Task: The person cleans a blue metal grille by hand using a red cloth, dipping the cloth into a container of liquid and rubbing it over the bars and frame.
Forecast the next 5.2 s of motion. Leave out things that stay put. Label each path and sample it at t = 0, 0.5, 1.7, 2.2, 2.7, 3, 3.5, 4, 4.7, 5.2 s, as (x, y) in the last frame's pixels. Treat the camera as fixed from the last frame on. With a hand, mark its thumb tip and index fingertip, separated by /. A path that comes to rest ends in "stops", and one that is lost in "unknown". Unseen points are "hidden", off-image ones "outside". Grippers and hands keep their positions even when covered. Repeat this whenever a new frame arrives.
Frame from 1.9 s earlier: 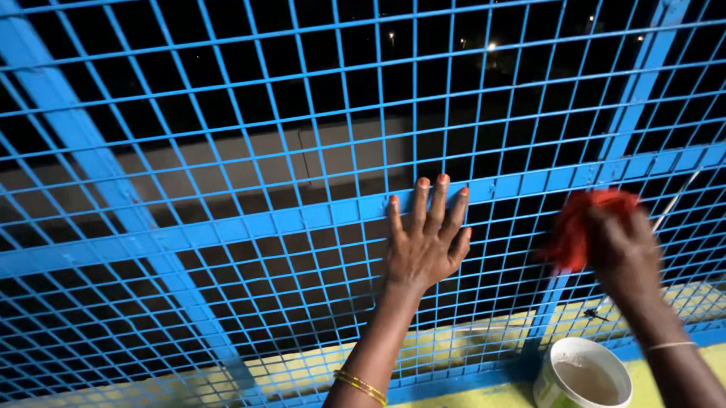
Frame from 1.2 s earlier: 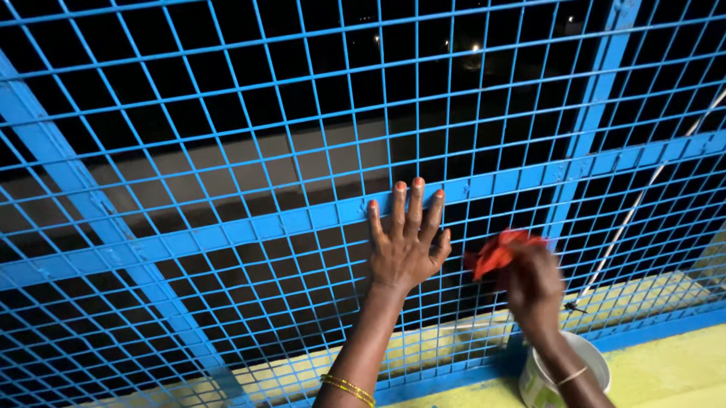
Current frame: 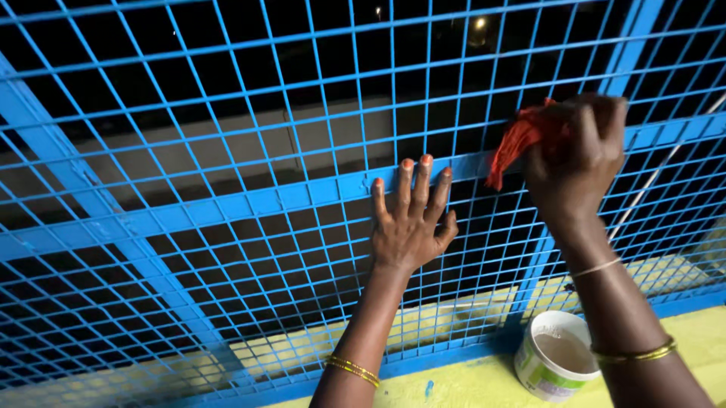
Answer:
red cloth: (535, 136) (491, 287) (488, 198) (458, 321) (488, 185) (462, 237) (442, 305) (413, 265) (407, 208) (415, 324)
left hand: (452, 209)/(448, 170) (463, 212)/(462, 172) (406, 249)/(405, 213) (418, 253)/(418, 216) (403, 257)/(409, 220) (352, 252)/(349, 219) (364, 254)/(363, 221) (363, 253)/(360, 221) (350, 262)/(347, 226) (319, 264)/(306, 234)
right hand: (533, 158)/(545, 136) (469, 310)/(469, 285) (479, 199)/(491, 185) (431, 318)/(433, 317) (449, 197)/(462, 173) (435, 249)/(443, 229) (424, 311)/(418, 294) (406, 267)/(410, 252) (406, 208)/(417, 189) (407, 330)/(398, 308)

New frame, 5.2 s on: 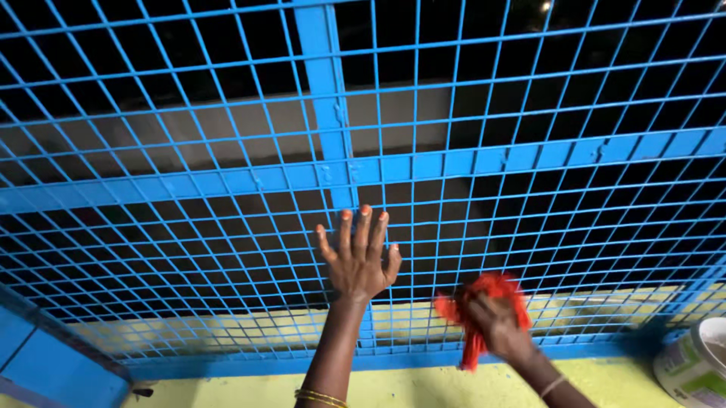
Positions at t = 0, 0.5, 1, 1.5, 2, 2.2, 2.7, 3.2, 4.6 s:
red cloth: (484, 308) (478, 254) (469, 254) (451, 288) (448, 224) (444, 310) (430, 253) (416, 232) (705, 286)
left hand: (393, 243)/(383, 214) (396, 241)/(387, 213) (398, 245)/(393, 214) (401, 244)/(397, 213) (376, 239)/(365, 215) (389, 240)/(379, 215) (388, 238)/(382, 215) (383, 243)/(378, 220) (671, 330)/(635, 280)
right hand: (476, 314)/(467, 291) (477, 255)/(468, 239) (459, 273)/(452, 255) (451, 299)/(440, 284) (439, 245)/(440, 230) (437, 323)/(429, 307) (434, 260)/(426, 252) (411, 273)/(408, 259) (714, 305)/(697, 282)

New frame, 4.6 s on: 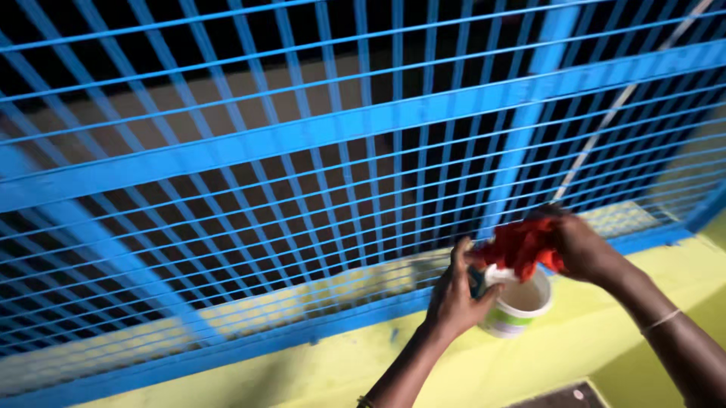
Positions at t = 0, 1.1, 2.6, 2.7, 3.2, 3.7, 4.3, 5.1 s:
red cloth: (522, 246) (532, 268) (530, 274) (541, 285) (533, 274) (525, 262) (532, 273) (542, 288)
left hand: (494, 290)/(469, 245) (526, 289)/(518, 268) (543, 280)/(537, 263) (549, 288)/(546, 268) (528, 287)/(517, 261) (540, 258)/(522, 245) (546, 239)/(545, 243) (550, 235)/(554, 239)
right hand: (528, 262)/(515, 243) (549, 268)/(538, 242) (540, 263)/(541, 253) (534, 265)/(531, 245) (523, 250)/(514, 244) (520, 289)/(534, 248) (521, 288)/(522, 267) (518, 291)/(526, 274)

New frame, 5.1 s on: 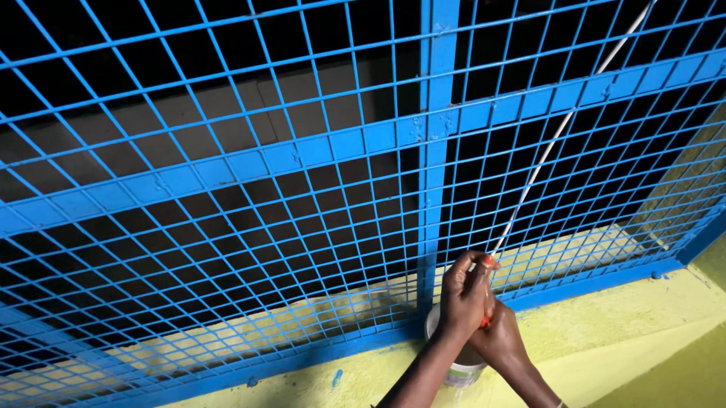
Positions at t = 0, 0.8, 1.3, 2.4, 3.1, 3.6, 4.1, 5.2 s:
red cloth: (484, 317) (475, 312) (469, 289) (204, 266) (231, 285) (89, 138) (130, 299) (300, 242)
left hand: (486, 261)/(492, 266) (493, 263)/(497, 278) (474, 276)/(474, 262) (181, 276)/(163, 254) (106, 238)/(69, 200) (86, 246)/(63, 208) outside (131, 225)/(123, 187)
right hand: (466, 318)/(476, 300) (468, 342)/(462, 325) (479, 319)/(463, 301) (221, 280)/(210, 253) (247, 303)/(220, 292) (116, 177)/(103, 155) (125, 309)/(128, 293) (291, 237)/(291, 229)

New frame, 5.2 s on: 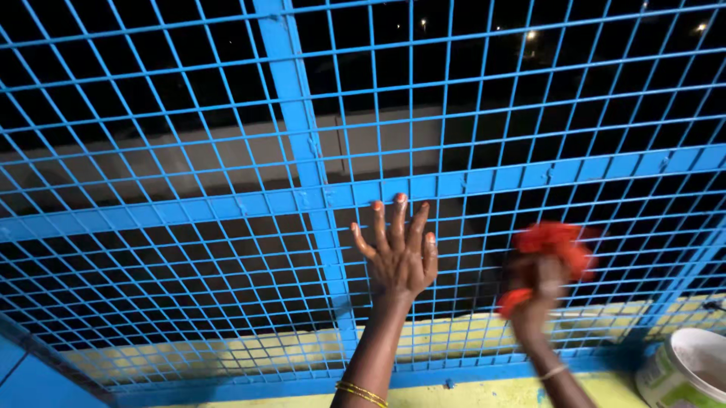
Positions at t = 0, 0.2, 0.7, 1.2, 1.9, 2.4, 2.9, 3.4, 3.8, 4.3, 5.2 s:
red cloth: (548, 258) (452, 256) (624, 239) (485, 234) (591, 220) (446, 265) (503, 290) (597, 180) (575, 284) (662, 168) (604, 205)
left hand: (430, 233)/(424, 203) (419, 233)/(415, 205) (413, 233)/(403, 205) (427, 243)/(403, 205) (411, 241)/(395, 213) (432, 267)/(404, 226) (485, 276)/(482, 253) (567, 201)/(563, 152) (545, 217)/(549, 180) (537, 230)/(534, 199) (520, 244)/(530, 216)
right hand: (539, 254)/(536, 247) (448, 288)/(444, 272) (607, 251)/(627, 222) (454, 264)/(450, 242) (566, 230)/(563, 215) (432, 287)/(434, 262) (520, 312)/(498, 260) (605, 197)/(594, 156) (557, 298)/(561, 272) (662, 180)/(677, 171) (608, 221)/(632, 199)

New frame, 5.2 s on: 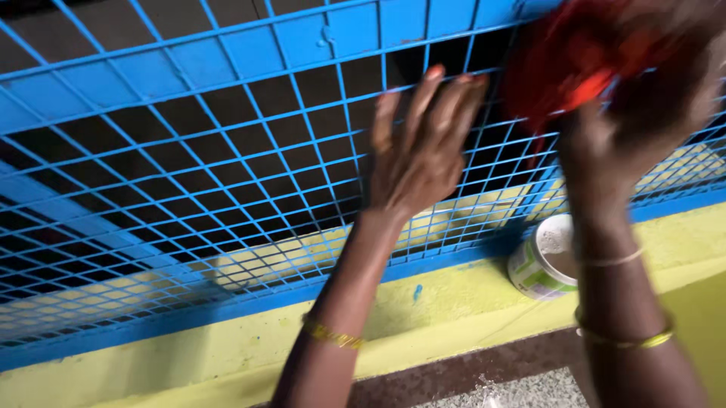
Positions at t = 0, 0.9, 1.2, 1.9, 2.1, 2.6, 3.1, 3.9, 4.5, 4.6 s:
red cloth: (573, 62) (443, 225) outside (410, 252) (411, 184) (426, 177) (394, 218) (407, 258) (426, 16) outside
left hand: (443, 131)/(461, 84) (376, 154)/(375, 117) (375, 153)/(374, 114) (374, 151)/(372, 112) (375, 148)/(373, 109) (378, 144)/(375, 105) (386, 144)/(392, 101) (252, 172)/(237, 134) (258, 167)/(249, 130) (256, 166)/(249, 129)
right hand: (573, 90)/(619, 49) (461, 219)/(457, 208) (518, 19)/outside (418, 239)/(420, 230) (428, 179)/(427, 155) (403, 202)/(422, 183) (403, 217)/(408, 201) (397, 256)/(405, 231) (418, 50)/(451, 18) (408, 17)/outside

